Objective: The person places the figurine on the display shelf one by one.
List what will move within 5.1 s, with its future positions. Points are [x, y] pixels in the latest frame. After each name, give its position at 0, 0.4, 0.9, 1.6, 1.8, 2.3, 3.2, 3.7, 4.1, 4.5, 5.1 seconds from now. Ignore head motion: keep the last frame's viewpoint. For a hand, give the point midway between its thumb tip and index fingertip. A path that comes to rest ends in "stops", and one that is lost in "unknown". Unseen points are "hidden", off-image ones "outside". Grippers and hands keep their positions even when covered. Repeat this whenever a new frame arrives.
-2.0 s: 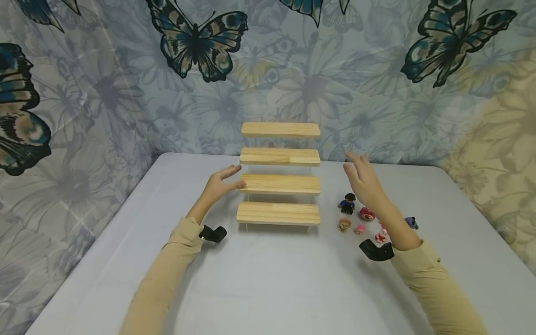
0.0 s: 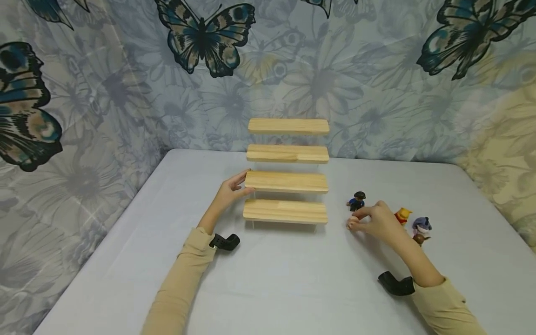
small brown lion figurine: [353, 222] [352, 223] [352, 222] [352, 206] [352, 202] [345, 186] [298, 139] [265, 121] [260, 116] stops
right hand: [360, 223] [359, 222] [359, 222] [359, 204] [360, 198] [356, 180] [305, 133] [272, 115] [267, 110] stops

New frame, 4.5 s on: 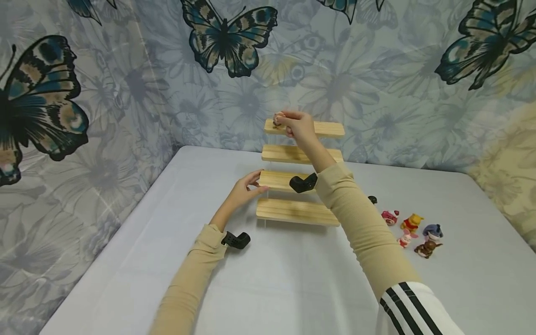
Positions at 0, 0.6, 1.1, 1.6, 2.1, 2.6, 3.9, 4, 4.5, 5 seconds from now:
right hand: [285, 113] [284, 112] [284, 112] [284, 113] [296, 113] [308, 119] [366, 176] [372, 180] [388, 196] [388, 209]

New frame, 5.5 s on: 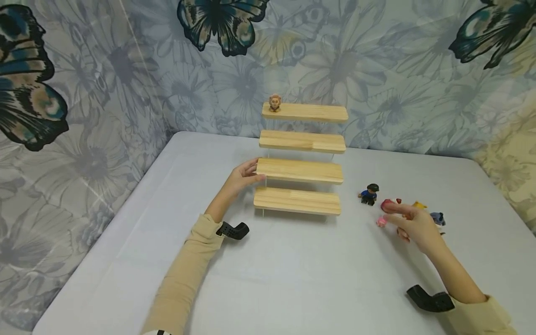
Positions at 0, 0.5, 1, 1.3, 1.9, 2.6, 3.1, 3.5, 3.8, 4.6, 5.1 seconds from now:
tiny pink figurine: [381, 221] [381, 221] [381, 221] [382, 220] [381, 188] [342, 126] [312, 105] [302, 100] [301, 103] [292, 107] [291, 108]
right hand: [392, 212] [390, 218] [390, 222] [391, 220] [388, 188] [351, 123] [319, 100] [310, 95] [309, 98] [300, 102] [300, 102]

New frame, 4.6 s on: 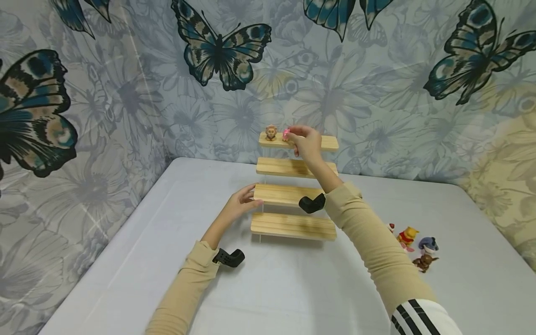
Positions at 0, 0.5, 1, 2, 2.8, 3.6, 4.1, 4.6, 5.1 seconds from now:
right hand: [294, 130] [294, 130] [299, 127] [339, 137] [369, 168] [399, 207] [405, 229] [405, 240] [409, 254]

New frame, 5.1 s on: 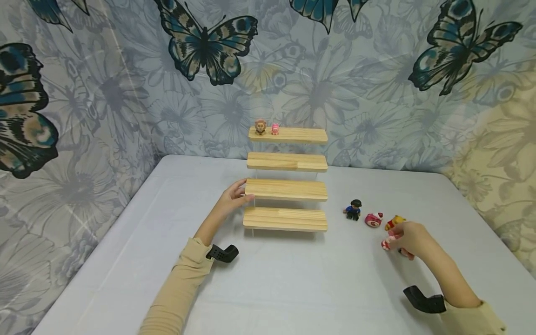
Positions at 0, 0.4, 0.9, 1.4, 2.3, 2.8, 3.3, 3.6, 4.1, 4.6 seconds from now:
pink Piglet figurine: [389, 242] [387, 237] [379, 221] [369, 193] [344, 154] [326, 137] [307, 128] [301, 126] [293, 125] [292, 125]
right hand: [397, 242] [395, 237] [389, 222] [379, 191] [354, 153] [335, 135] [316, 121] [309, 122] [302, 120] [300, 122]

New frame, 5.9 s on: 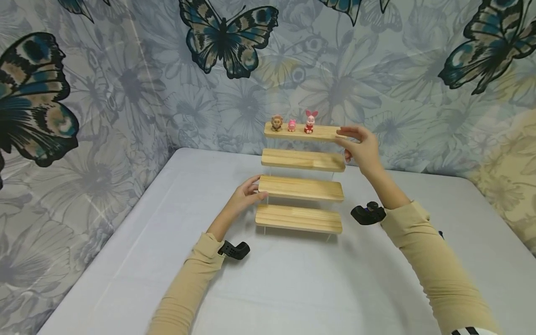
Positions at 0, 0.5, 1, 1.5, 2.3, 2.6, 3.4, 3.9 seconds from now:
right hand: [345, 133] [374, 145] [391, 160] [419, 186] [438, 227] [441, 238] [438, 250] [436, 249]

